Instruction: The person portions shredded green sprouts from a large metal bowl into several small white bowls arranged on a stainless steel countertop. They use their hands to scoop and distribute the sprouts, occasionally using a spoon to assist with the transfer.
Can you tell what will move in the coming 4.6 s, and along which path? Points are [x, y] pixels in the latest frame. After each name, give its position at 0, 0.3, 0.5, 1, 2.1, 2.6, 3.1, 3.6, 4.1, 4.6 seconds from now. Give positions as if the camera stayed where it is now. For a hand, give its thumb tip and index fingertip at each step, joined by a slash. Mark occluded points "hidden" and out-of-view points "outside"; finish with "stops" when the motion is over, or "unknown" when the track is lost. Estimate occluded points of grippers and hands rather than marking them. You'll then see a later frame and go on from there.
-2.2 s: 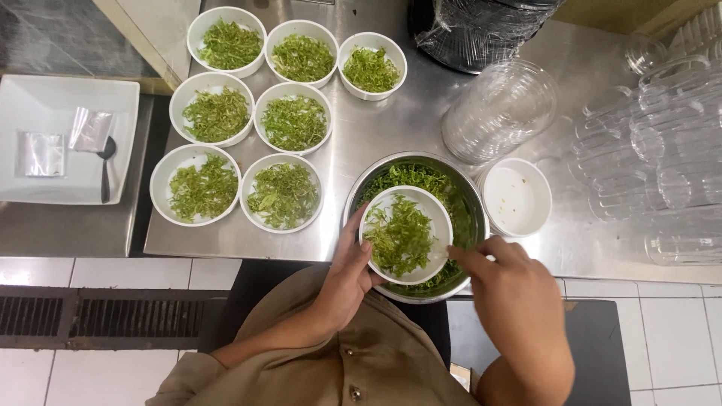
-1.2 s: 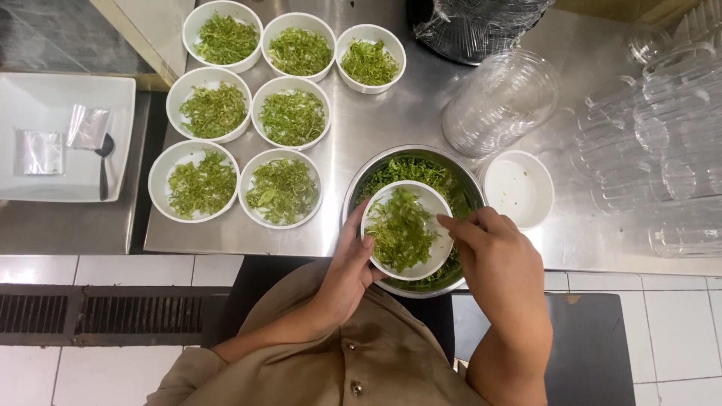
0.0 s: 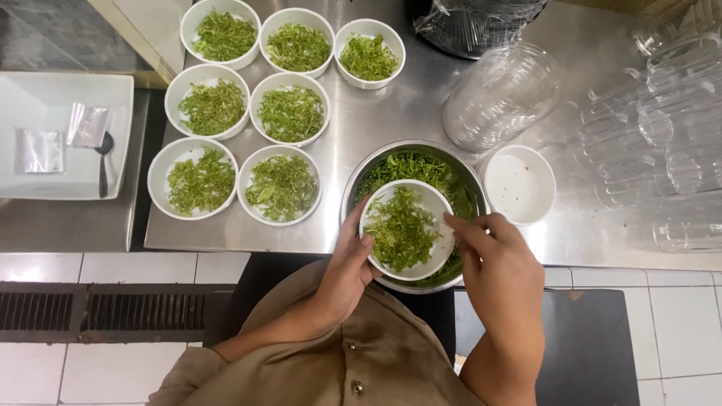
clear plastic spoon: [440, 215] [435, 216] [443, 226] [445, 230] [457, 236] [482, 221] [465, 217] [463, 219] hidden hidden
left hand: [369, 236]/[367, 200] [368, 230]/[368, 192] [369, 235]/[366, 200] [368, 232]/[365, 197] [368, 232]/[364, 196] [364, 233]/[362, 197] [362, 234]/[359, 199] [356, 234]/[356, 200] [361, 230]/[364, 197] [378, 248]/[372, 202]
right hand: [469, 241]/[449, 220] [462, 233]/[446, 220] [474, 246]/[455, 230] [479, 252]/[459, 234] [469, 250]/[460, 244] [502, 242]/[494, 226] [474, 234]/[467, 220] [469, 234]/[468, 220] [472, 212]/[460, 195] [458, 214]/[452, 201]

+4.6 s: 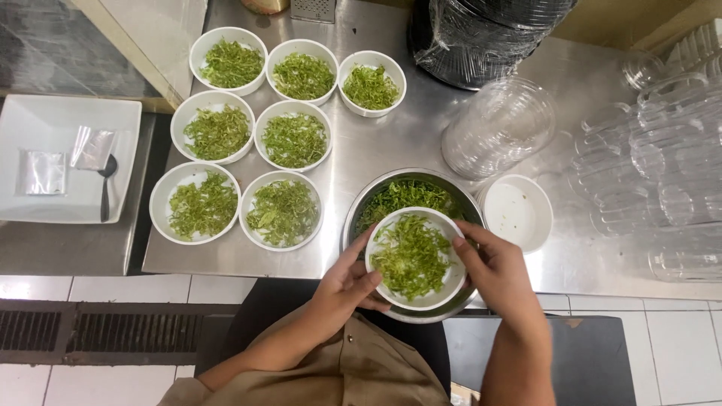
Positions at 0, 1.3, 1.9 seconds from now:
small white bowl: [416, 258] [369, 152] [372, 147]
left hand: [377, 275]/[372, 227] [371, 286]/[348, 240] [367, 285]/[348, 241]
right hand: [457, 242]/[451, 228] [396, 141]/[399, 140] [407, 144]/[416, 130]

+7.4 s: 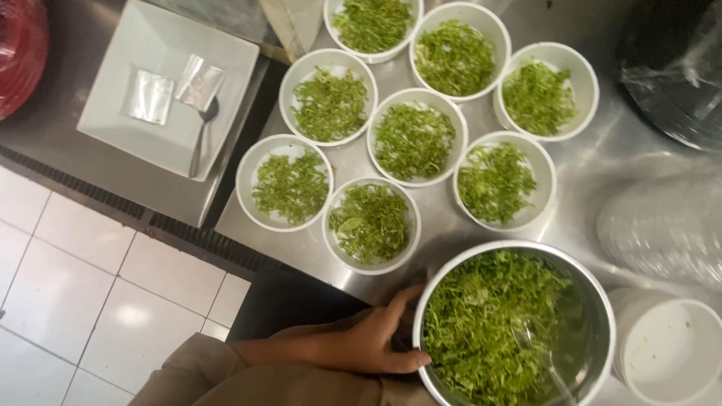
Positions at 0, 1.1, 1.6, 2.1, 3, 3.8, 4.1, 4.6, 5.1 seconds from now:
small white bowl: [673, 353] [673, 353] [673, 353] [673, 353] [682, 376] [679, 374] [686, 379] [693, 381] [707, 392]
left hand: [424, 361]/[428, 284] [509, 362]/[510, 351] [558, 326]/[558, 306] [565, 347]/[579, 306] [570, 355]/[587, 312] [571, 357]/[586, 312] [569, 348]/[577, 305] [570, 356]/[577, 306] [570, 361]/[575, 310]
right hand: [437, 404]/[444, 376] outside [721, 347]/outside outside outside outside outside outside outside

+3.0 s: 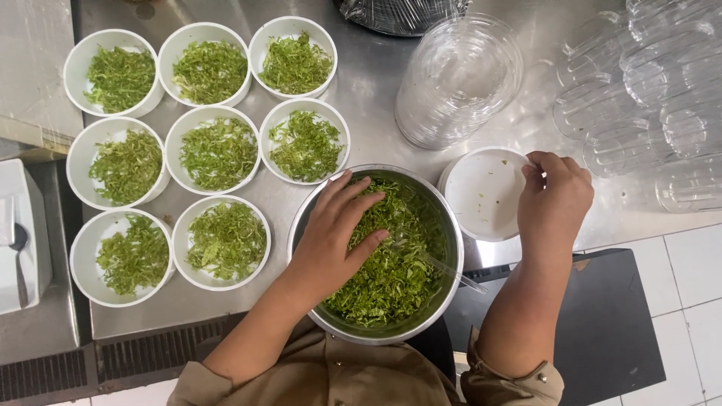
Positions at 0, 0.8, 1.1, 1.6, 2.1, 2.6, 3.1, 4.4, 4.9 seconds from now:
small white bowl: [490, 194] [491, 193] [495, 194] [498, 192] [507, 193] [462, 225] [407, 259] [353, 207] [342, 204]
clear plastic spoon: [442, 267] [442, 267] [442, 267] [442, 267] [442, 267] hidden hidden [429, 261] [422, 253]
left hand: [387, 232]/[383, 193] [386, 233]/[382, 194] [381, 229]/[374, 193] [386, 233]/[376, 194] [389, 237]/[377, 198] [378, 287]/[372, 195] [358, 296]/[372, 260] [299, 250]/[284, 202] [292, 255]/[269, 202]
right hand: [534, 167]/[533, 159] [528, 170]/[529, 166] [533, 170]/[533, 163] [534, 169]/[532, 161] [552, 163]/[551, 156] [516, 209]/[528, 201] [459, 226]/[469, 229] [429, 278]/[421, 275] [441, 281]/[430, 274]

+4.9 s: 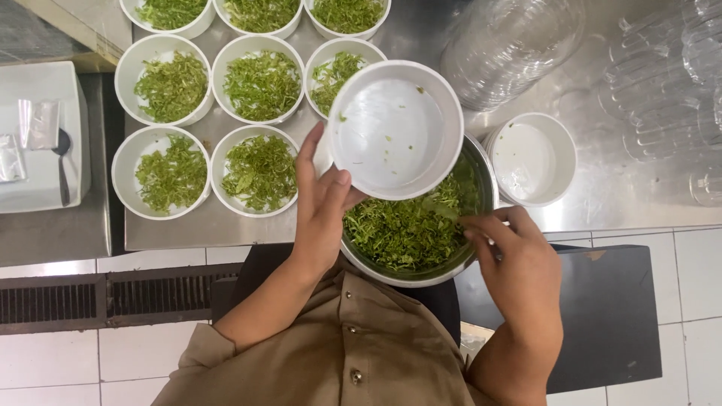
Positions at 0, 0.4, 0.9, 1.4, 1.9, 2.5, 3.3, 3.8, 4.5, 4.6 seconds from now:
small white bowl: [395, 131] [373, 120] [365, 122] [364, 126] [375, 136] [410, 161] [410, 165] [414, 168] stops
clear plastic spoon: [449, 212] [443, 166] [444, 173] [445, 170] [492, 186] [420, 162] [434, 189] [398, 178] [440, 201] [435, 183]
scoop of shredded green sprouts: hidden hidden hidden [440, 174] [476, 188] [404, 164] [394, 176] [395, 170] [399, 176] [399, 176]
left hand: [341, 174]/[319, 125] [327, 176]/[301, 134] [318, 175]/[299, 139] [322, 180]/[302, 142] [348, 190]/[318, 142] [364, 196]/[355, 146] [364, 199]/[352, 148] stops
right hand: [473, 230]/[463, 222] [462, 190]/[448, 175] [455, 201]/[453, 182] [434, 196]/[458, 183] [491, 203]/[524, 198] [435, 183]/[435, 142] [495, 195]/[453, 181] [436, 183]/[422, 180] [518, 206]/[496, 219] [519, 191]/[482, 199]

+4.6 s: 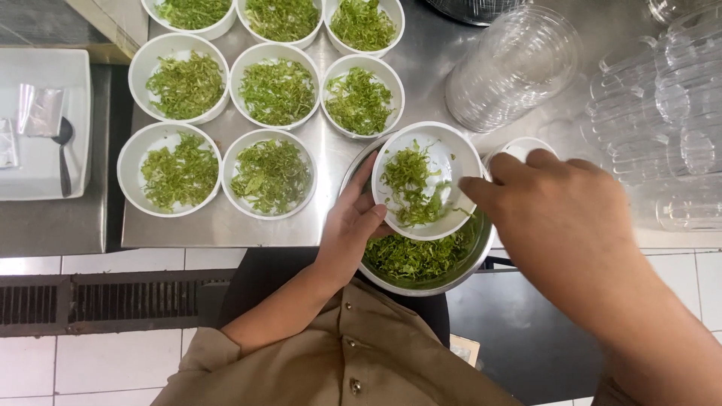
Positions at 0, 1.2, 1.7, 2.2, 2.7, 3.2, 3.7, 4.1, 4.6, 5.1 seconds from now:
small white bowl: [428, 180] [431, 185] [432, 187] [437, 189] [425, 180] [386, 151] [383, 152] [383, 151] [387, 155] [388, 158]
clear plastic spoon: [451, 193] [447, 192] [444, 189] [418, 206] [448, 196] [462, 209] [440, 203] [431, 204] [443, 204] [455, 205]
scoop of shredded green sprouts: [414, 185] [417, 195] [414, 195] [414, 199] [409, 192] [378, 170] [376, 170] [376, 169] [379, 172] [379, 175]
left hand: [383, 207]/[372, 158] [386, 213]/[377, 161] [387, 213]/[378, 162] [390, 214]/[380, 164] [382, 206]/[371, 157] [347, 193]/[325, 152] [344, 195]/[321, 154] [344, 195]/[322, 154] [349, 195]/[326, 154] [350, 196]/[327, 154]
right hand: [527, 204]/[493, 210] [506, 202]/[458, 186] [505, 199]/[458, 185] [485, 212]/[437, 201] [512, 210]/[483, 196] [473, 220]/[470, 212] [465, 218]/[451, 202] [466, 217]/[437, 207] [406, 235]/[435, 208] [450, 225]/[460, 209]

